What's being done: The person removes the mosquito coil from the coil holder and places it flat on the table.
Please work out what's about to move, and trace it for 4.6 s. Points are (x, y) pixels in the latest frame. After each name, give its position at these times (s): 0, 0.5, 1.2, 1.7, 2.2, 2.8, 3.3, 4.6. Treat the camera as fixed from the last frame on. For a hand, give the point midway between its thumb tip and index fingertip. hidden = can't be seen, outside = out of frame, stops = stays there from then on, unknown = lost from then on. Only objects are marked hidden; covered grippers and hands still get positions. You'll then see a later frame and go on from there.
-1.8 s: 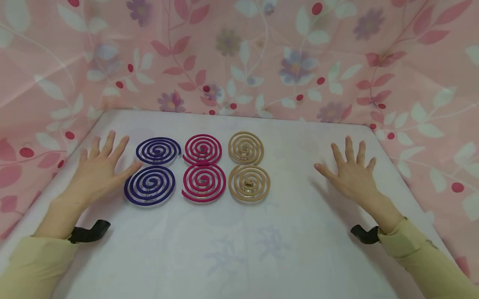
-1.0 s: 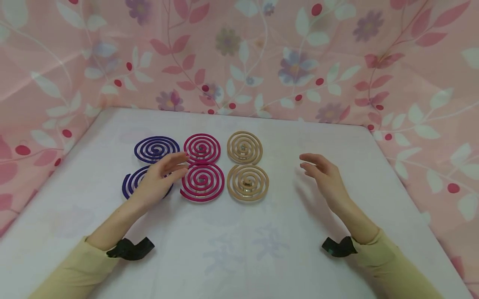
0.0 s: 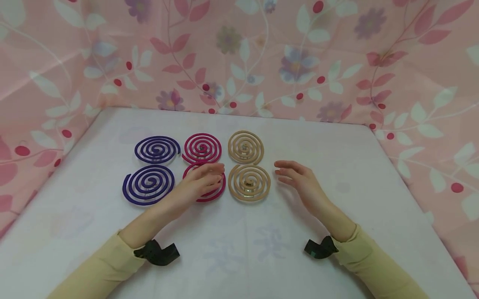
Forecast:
beige mosquito coil: (249, 183) (249, 183) (250, 183) (250, 182) (250, 181) (254, 174) (264, 158) (284, 127)
left hand: (220, 172) (223, 177) (227, 180) (225, 178) (225, 177) (226, 169) (234, 152) (254, 124)
right hand: (277, 166) (269, 176) (269, 178) (269, 176) (269, 176) (277, 165) (288, 148) (304, 124)

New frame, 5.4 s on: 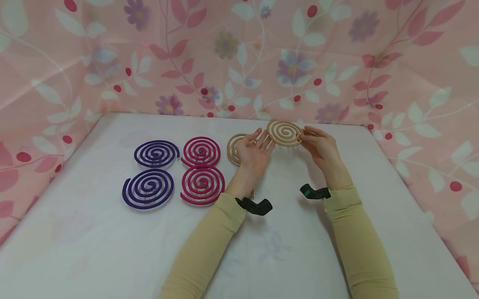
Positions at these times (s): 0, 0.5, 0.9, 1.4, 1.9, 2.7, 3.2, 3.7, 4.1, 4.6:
beige mosquito coil: (284, 133) (284, 136) (284, 139) (282, 142) (281, 143) stops
left hand: (259, 130) (261, 133) (263, 134) (267, 134) (268, 135) (269, 133) (269, 134) (269, 132) (242, 122) (210, 119)
right hand: (302, 131) (302, 134) (301, 137) (298, 141) (300, 141) (298, 140) (298, 140) (300, 131) (304, 118) (300, 106)

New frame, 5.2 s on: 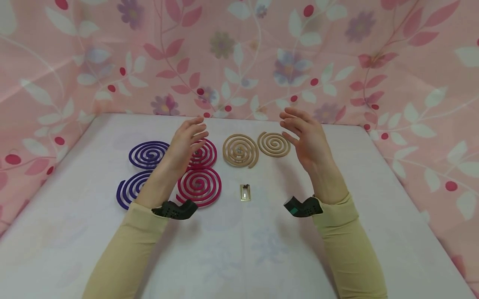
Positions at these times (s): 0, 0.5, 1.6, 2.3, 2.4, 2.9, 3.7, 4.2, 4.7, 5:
beige mosquito coil: (241, 151) (241, 151) (241, 151) (241, 151) (241, 151) (241, 149) (242, 144) (244, 140) (253, 136) (267, 142)
left hand: (200, 121) (205, 128) (215, 138) (217, 139) (217, 140) (217, 140) (215, 136) (215, 133) (222, 129) (239, 135)
right hand: (285, 113) (272, 122) (260, 139) (259, 143) (259, 143) (258, 142) (261, 136) (265, 133) (275, 131) (287, 139)

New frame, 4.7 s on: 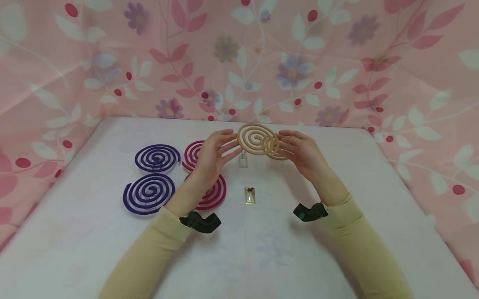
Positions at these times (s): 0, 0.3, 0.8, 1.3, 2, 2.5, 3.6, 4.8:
beige mosquito coil: (257, 139) (271, 145) (280, 150) (281, 157) (284, 166) (284, 170) (282, 174) (278, 169)
left hand: (227, 132) (243, 138) (250, 145) (253, 153) (260, 161) (262, 161) (260, 165) (258, 162)
right hand: (279, 134) (291, 142) (303, 143) (304, 146) (306, 152) (306, 156) (303, 161) (299, 157)

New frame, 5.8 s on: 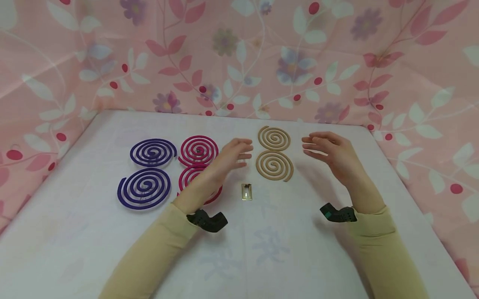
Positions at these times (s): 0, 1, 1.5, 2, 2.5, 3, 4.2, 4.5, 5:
pink mosquito coil: (199, 184) (199, 184) (199, 184) (199, 184) (199, 184) (199, 184) (200, 180) (204, 174) (209, 168)
left hand: (248, 144) (184, 147) (156, 142) (163, 150) (171, 160) (175, 164) (176, 160) (177, 155) (179, 150)
right hand: (309, 137) (283, 142) (250, 144) (229, 161) (221, 173) (216, 179) (220, 174) (226, 167) (233, 159)

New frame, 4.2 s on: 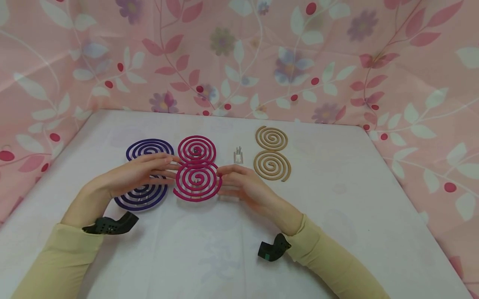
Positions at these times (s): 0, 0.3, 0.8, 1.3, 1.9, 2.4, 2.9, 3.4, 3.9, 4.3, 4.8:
pink mosquito coil: (198, 181) (202, 175) (207, 169) (212, 166) (240, 177) (264, 184) (271, 187) (278, 194) stops
left hand: (174, 161) (175, 155) (177, 151) (180, 149) (206, 164) (234, 175) (247, 185) (257, 192) stops
right hand: (218, 174) (224, 168) (231, 159) (237, 156) (266, 163) (287, 173) (295, 173) (298, 175) (298, 179) stops

